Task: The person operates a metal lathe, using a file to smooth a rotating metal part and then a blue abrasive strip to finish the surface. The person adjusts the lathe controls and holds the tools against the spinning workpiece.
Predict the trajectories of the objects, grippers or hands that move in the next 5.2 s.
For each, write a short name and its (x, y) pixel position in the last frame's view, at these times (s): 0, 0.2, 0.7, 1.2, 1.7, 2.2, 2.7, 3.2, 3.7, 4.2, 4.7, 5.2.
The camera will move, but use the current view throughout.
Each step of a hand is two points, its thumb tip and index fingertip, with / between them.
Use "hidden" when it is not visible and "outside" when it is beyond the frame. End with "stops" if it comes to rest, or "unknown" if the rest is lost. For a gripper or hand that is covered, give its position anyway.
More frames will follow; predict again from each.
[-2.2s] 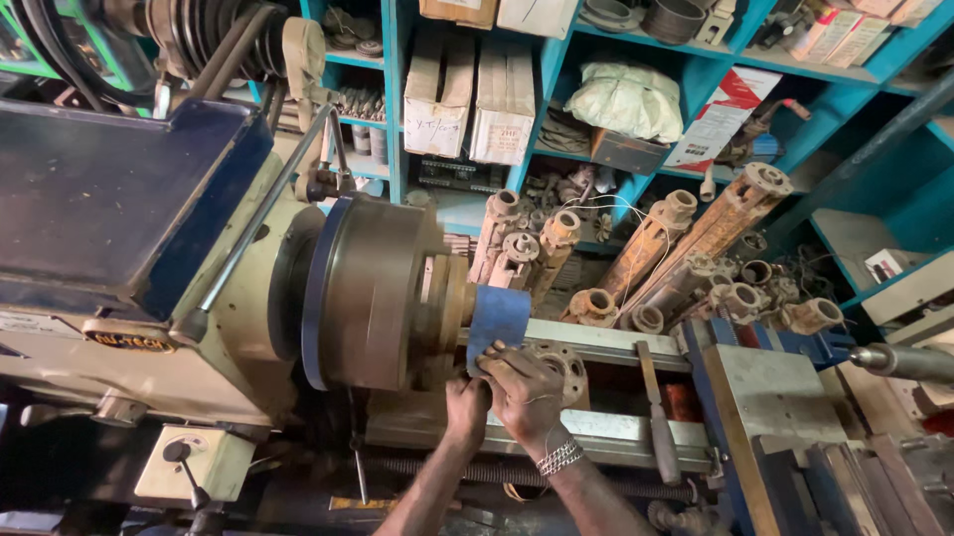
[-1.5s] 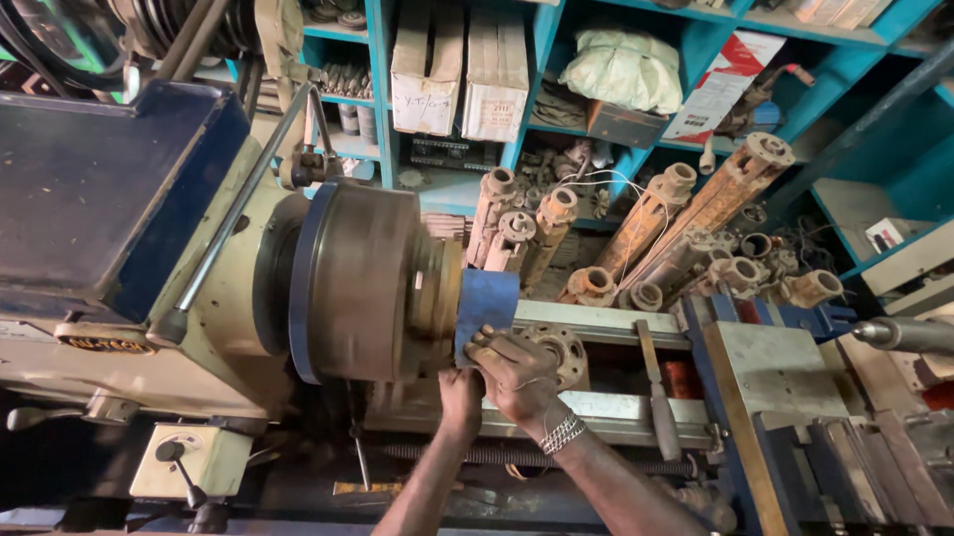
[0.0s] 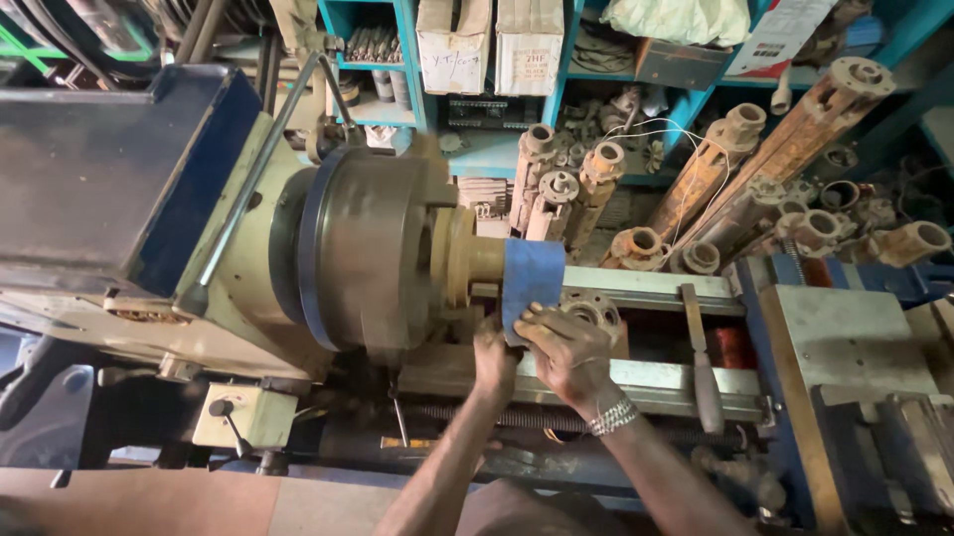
blue abrasive strip with brown face: (532, 283) (541, 283) (567, 336) (669, 342) (650, 331) (619, 401) (554, 476) (566, 456) (566, 456) hidden hidden hidden
small black switch lever: (232, 427) (232, 427) (232, 427) (232, 427) (232, 427) (232, 427) (228, 416) (223, 405) (219, 410) (219, 416) (229, 425) (229, 425)
round steel lathe chuck: (370, 250) (370, 250) (370, 250) (370, 250) (370, 250) (370, 250) (370, 250) (370, 250) (370, 250) (370, 250) (370, 250) (388, 227)
left hand: (513, 325)/(523, 323) (515, 329)/(524, 328) (549, 392)/(534, 393) (649, 422)/(634, 437) (540, 445)/(543, 444) (259, 425)/(238, 416) (283, 411)/(214, 373) (271, 423)/(206, 380) (266, 426)/(199, 383) (273, 421)/(206, 391) (271, 392)/(209, 385) (419, 193)/(389, 125)
right hand: (531, 331)/(521, 324) (536, 343)/(528, 335) (647, 364)/(653, 358) (740, 288)/(813, 253) (619, 375)/(663, 335) (636, 470)/(662, 414) (568, 496)/(564, 449) outside outside (582, 439)/(588, 416) (587, 378)/(596, 357) (579, 380)/(592, 356)

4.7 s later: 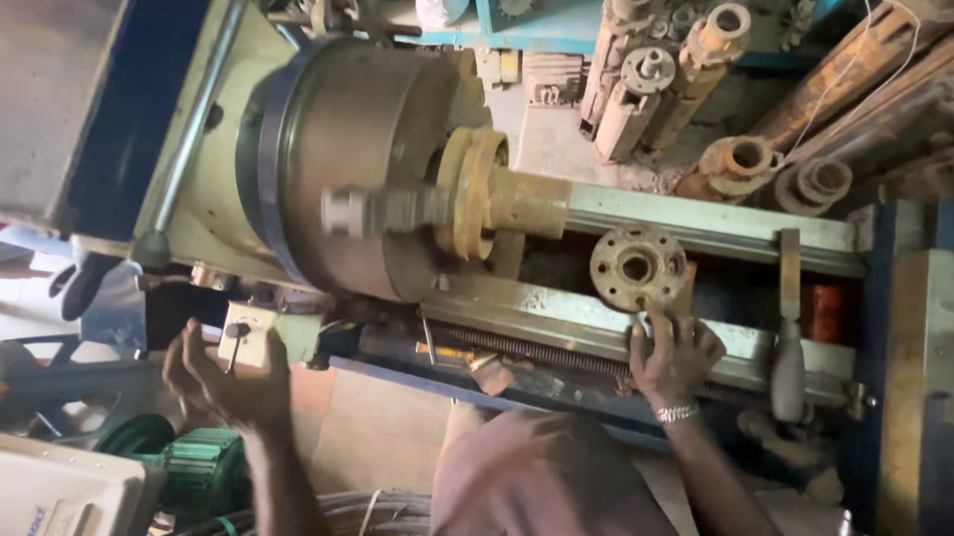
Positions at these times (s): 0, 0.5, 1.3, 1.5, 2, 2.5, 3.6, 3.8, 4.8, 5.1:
round steel lathe chuck: (370, 171) (377, 158) (371, 158) (369, 154) (366, 189) (402, 190) (382, 196) (382, 196) (382, 196) (382, 207)
long bent steel lever with knob: (197, 116) (197, 116) (197, 116) (197, 116) (197, 116) (197, 116) (197, 116) (223, 54) outside hidden
left hand: (278, 325)/(208, 320) (414, 116)/outside (427, 179)/(381, 63) (427, 216)/(368, 123) (424, 310)/(375, 299) (473, 307)/(456, 283) (159, 206)/(160, 197) (146, 182)/(169, 182) outside (418, 155)/(396, 136)
right hand: (636, 325)/(652, 303) (626, 326)/(648, 302) (631, 326)/(650, 302) (631, 326)/(651, 306) (634, 336)/(655, 313) (645, 328)/(665, 305) (629, 329)/(669, 300) (632, 328)/(673, 303) (632, 334)/(670, 313) (631, 332)/(669, 302)

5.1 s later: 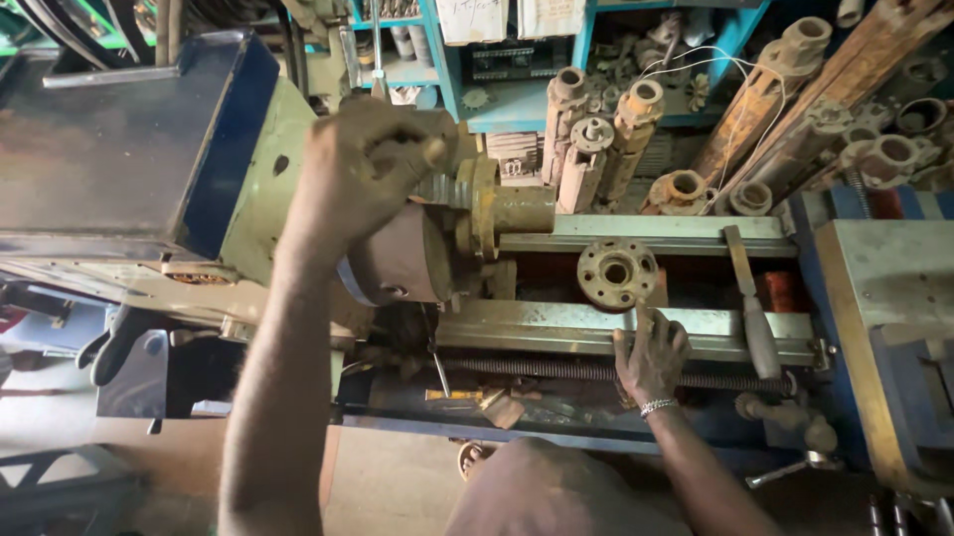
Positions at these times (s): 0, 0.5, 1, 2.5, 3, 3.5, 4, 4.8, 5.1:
round steel lathe chuck: (400, 223) (400, 205) (397, 198) (406, 203) stops
long bent steel lever with knob: hidden hidden hidden hidden hidden outside (261, 58) (278, 78) (295, 48)
left hand: (438, 149)/(421, 142) (432, 154)/(422, 158) (432, 166)/(424, 160) (448, 256)/(447, 252) outside outside (201, 118)/(201, 124) (303, 165)/(237, 161) (320, 152)/(292, 67)
right hand: (615, 334)/(641, 302) (613, 337)/(637, 304) (620, 328)/(650, 299) (624, 320)/(646, 299) (630, 318)/(653, 295) (631, 320)/(655, 297) (628, 315)/(651, 292) (623, 318)/(647, 285) (613, 319)/(628, 293)

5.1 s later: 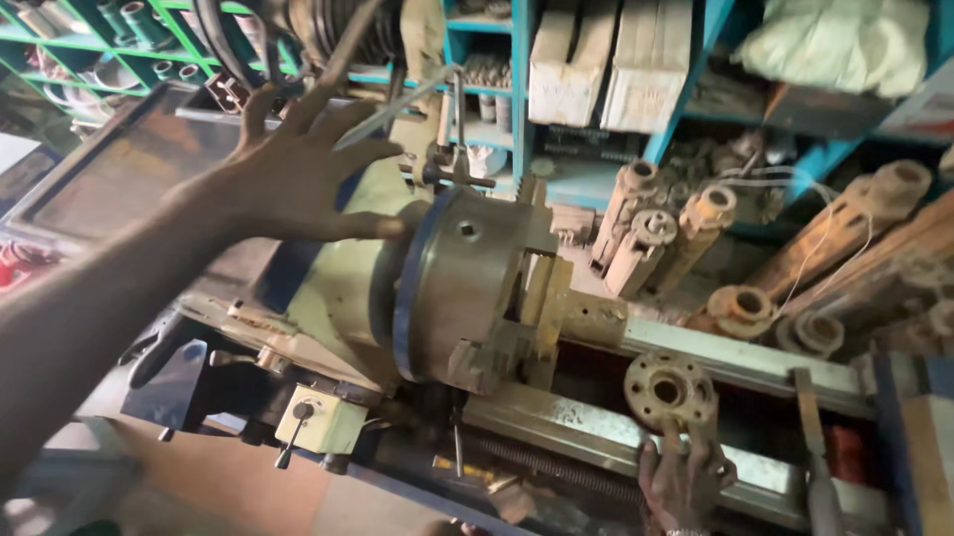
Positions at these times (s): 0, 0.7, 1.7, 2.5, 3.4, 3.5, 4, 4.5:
small black switch lever: (294, 435) (294, 435) (294, 435) (294, 435) (272, 427) (267, 426) (276, 432) (286, 422)
left hand: (400, 238)/(394, 151) (343, 285)/(426, 223) unknown
right hand: (650, 448)/(672, 423) (625, 448)/(646, 431) (606, 483)/(630, 463) (636, 449)/(672, 432) outside outside outside outside

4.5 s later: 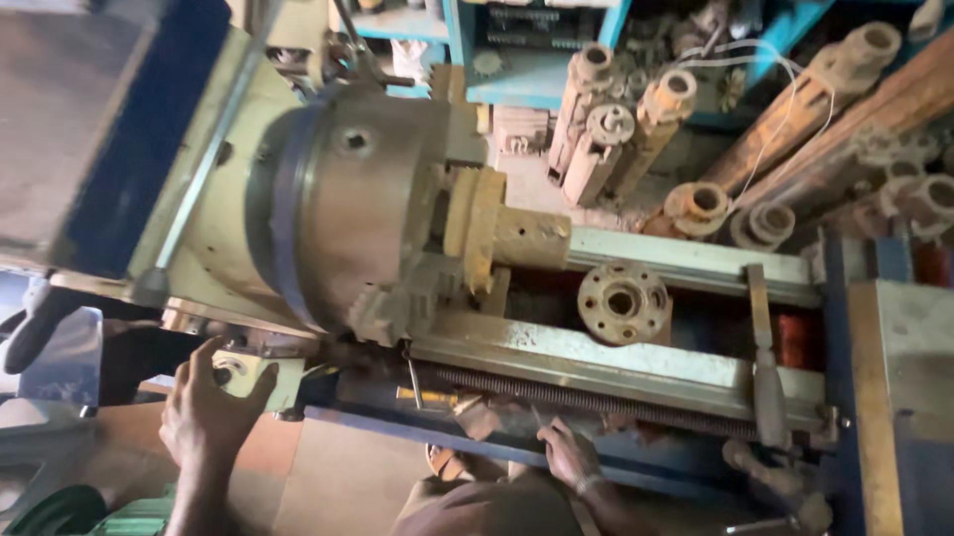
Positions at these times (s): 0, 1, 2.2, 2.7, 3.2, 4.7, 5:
small flat dark file: (541, 421) (531, 369) (498, 290) (492, 300) (491, 308) (490, 292) (489, 290)
right hand: (548, 442)/(539, 435) (536, 350)/(516, 365) (498, 295)/(487, 298) (487, 304)/(487, 323) (484, 313)/(485, 325) (484, 298)/(479, 317) (483, 297)/(478, 318)

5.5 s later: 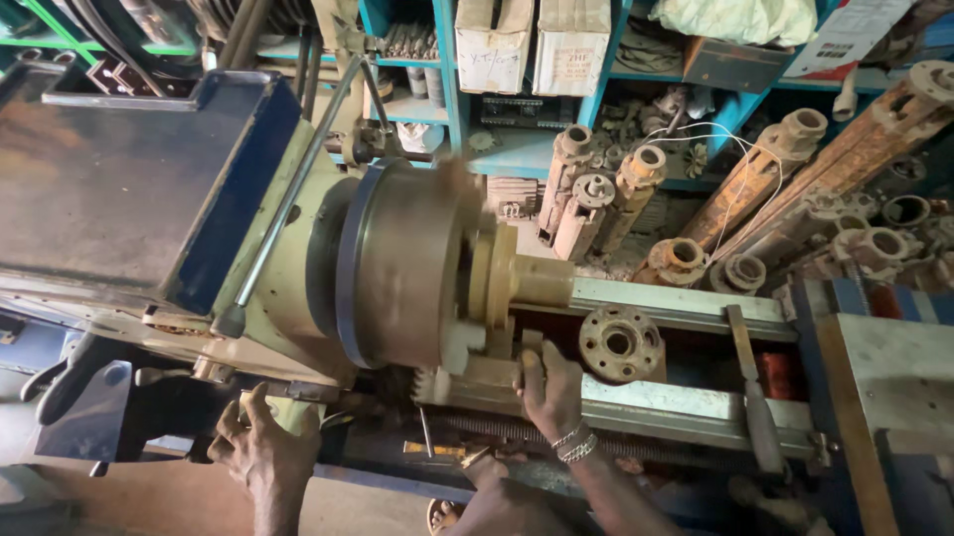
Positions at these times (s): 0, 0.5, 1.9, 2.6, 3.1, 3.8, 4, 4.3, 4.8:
small flat dark file: (532, 350) (523, 383) (508, 346) (506, 347) (499, 359) stops
left hand: (313, 417)/(263, 390) (319, 421)/(270, 390) (318, 420)/(274, 390) (252, 403)/(190, 387) (172, 172)/(111, 121) (208, 174)/(145, 126) (209, 175)/(147, 128) stops
right hand: (524, 351)/(521, 364) (520, 348)/(507, 362) (507, 332)/(499, 354) (504, 333)/(493, 353) (502, 335)/(495, 358) (510, 334)/(500, 363) stops

